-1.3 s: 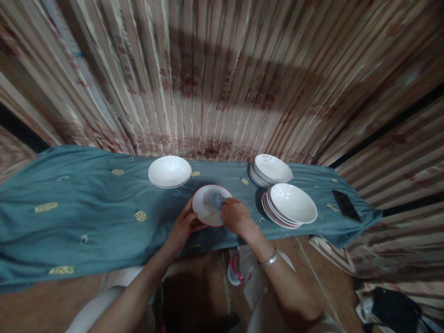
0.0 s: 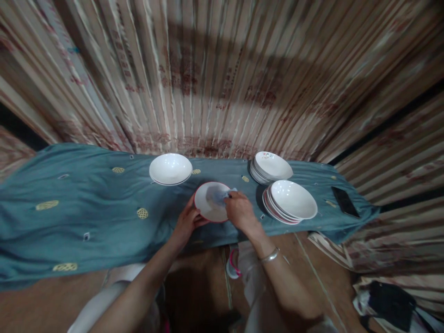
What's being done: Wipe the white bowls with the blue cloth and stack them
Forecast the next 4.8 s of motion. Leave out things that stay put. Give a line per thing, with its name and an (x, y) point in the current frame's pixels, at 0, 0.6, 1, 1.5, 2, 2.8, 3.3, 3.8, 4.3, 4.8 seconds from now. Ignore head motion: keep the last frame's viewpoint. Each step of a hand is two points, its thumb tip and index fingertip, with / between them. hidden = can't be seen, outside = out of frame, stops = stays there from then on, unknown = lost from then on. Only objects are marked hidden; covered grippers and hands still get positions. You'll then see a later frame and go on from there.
light blue cloth: (220, 195) (215, 221) (198, 209) (198, 196) (220, 190) (211, 206) (202, 197) (216, 181) (230, 189) (233, 210)
left hand: (202, 210)/(198, 194) (198, 205)/(197, 194) (192, 204)/(200, 202) (197, 204)/(200, 198) (200, 207)/(200, 197) stops
right hand: (228, 204)/(225, 205) (218, 221)/(205, 218) (202, 215)/(189, 210) (200, 198)/(193, 189) (221, 193)/(217, 184) (212, 211)/(208, 214) (206, 208)/(197, 198) (217, 196)/(211, 189) (231, 200)/(227, 197) (234, 214)/(228, 207)

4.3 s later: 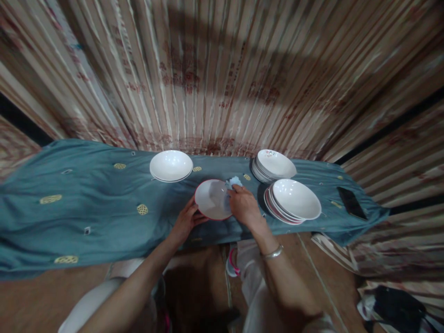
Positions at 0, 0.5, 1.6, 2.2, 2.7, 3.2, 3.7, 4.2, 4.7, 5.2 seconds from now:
light blue cloth: (231, 187) (233, 209) (193, 200) (215, 186) (235, 193) (229, 190) (224, 187) (218, 184) (206, 188) (219, 184)
left hand: (200, 204)/(199, 193) (200, 204)/(199, 193) (193, 197)/(201, 198) (201, 204)/(200, 194) (197, 203)/(189, 185) (225, 219)/(231, 217) (217, 203)/(222, 201) (211, 186)/(210, 186) (208, 189)/(207, 190) (211, 190)/(208, 191)
right hand: (232, 198)/(227, 195) (234, 212)/(228, 205) (194, 201)/(189, 199) (219, 182)/(217, 184) (239, 186)/(240, 196) (229, 182)/(225, 188) unknown

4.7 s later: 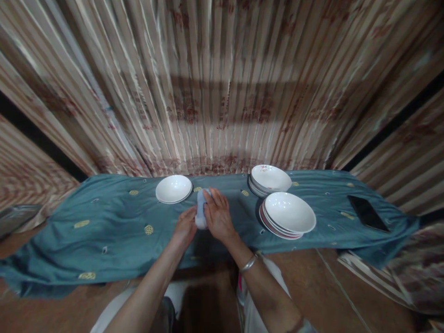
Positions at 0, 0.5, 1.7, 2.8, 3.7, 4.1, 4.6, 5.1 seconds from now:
small white bowl with red rim and flowers: (207, 212) (209, 212) (209, 212) (200, 217) (202, 214) (210, 213) (203, 218) (200, 219)
light blue cloth: (201, 207) (216, 202) (218, 198) (196, 208) (216, 211) (219, 198) (211, 206) (199, 208)
left hand: (202, 208)/(202, 209) (203, 209)/(203, 210) (200, 209)/(201, 210) (195, 212)/(195, 210) (188, 209)/(193, 212) (200, 215)/(200, 214) (196, 212)/(198, 213) (193, 213)/(194, 214)
right hand: (207, 205)/(203, 192) (222, 196)/(218, 189) (221, 194)/(215, 191) (200, 213)/(195, 200) (219, 201)/(213, 200) (224, 193)/(219, 194) (214, 204)/(209, 194) (205, 212)/(201, 199)

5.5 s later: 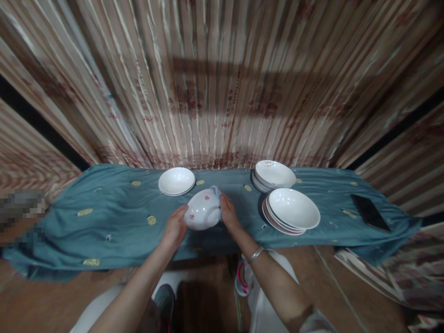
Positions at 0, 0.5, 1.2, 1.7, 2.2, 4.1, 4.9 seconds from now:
light blue cloth: (217, 199) (220, 195) (211, 195) (203, 198) (216, 197) (196, 209) (217, 201)
left hand: (191, 207)/(190, 208) (195, 204)/(199, 206) (200, 204)/(199, 204) (199, 205)/(198, 205) (192, 205)/(193, 205) (192, 209)/(193, 201) (193, 203)/(198, 202)
right hand: (220, 195)/(214, 191) (224, 190)/(217, 193) (216, 198)/(212, 186) (210, 202)/(204, 190) (219, 194)/(213, 189) (199, 221)/(194, 204) (219, 191)/(213, 192)

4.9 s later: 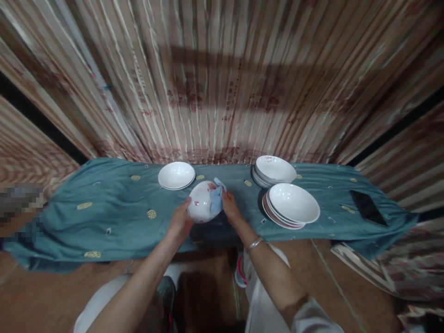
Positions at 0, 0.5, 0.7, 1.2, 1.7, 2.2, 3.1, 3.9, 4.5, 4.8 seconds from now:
small white bowl with red rim and flowers: (205, 202) (198, 192) (196, 191) (199, 196) (201, 200) (199, 200) (199, 200) (205, 198) (203, 200) (201, 200)
light blue cloth: (217, 196) (208, 208) (213, 206) (225, 200) (209, 194) (210, 204) (211, 204) (205, 201) (218, 201) (216, 204)
left hand: (193, 198)/(198, 196) (181, 190)/(188, 184) (181, 189)/(187, 181) (185, 192)/(190, 187) (188, 195)/(196, 190) (185, 196)/(194, 192) (186, 196)/(192, 193) (193, 194)/(200, 193) (190, 196)/(198, 192) (189, 195)/(195, 191)
right hand: (220, 186)/(213, 187) (215, 198)/(207, 200) unknown

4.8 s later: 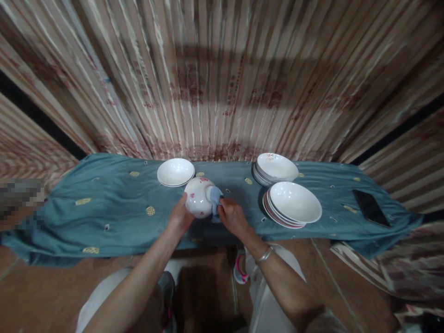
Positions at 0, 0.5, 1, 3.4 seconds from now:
small white bowl with red rim and flowers: (200, 197) (202, 197) (204, 195) (209, 196)
light blue cloth: (216, 202) (205, 201) (198, 201) (205, 191)
left hand: (188, 192)/(194, 188) (189, 191)/(197, 188) (190, 192)/(196, 195) (200, 194)/(203, 195)
right hand: (220, 206)/(218, 208) (208, 208)/(209, 211) (204, 204)/(199, 199) (206, 198)/(205, 185)

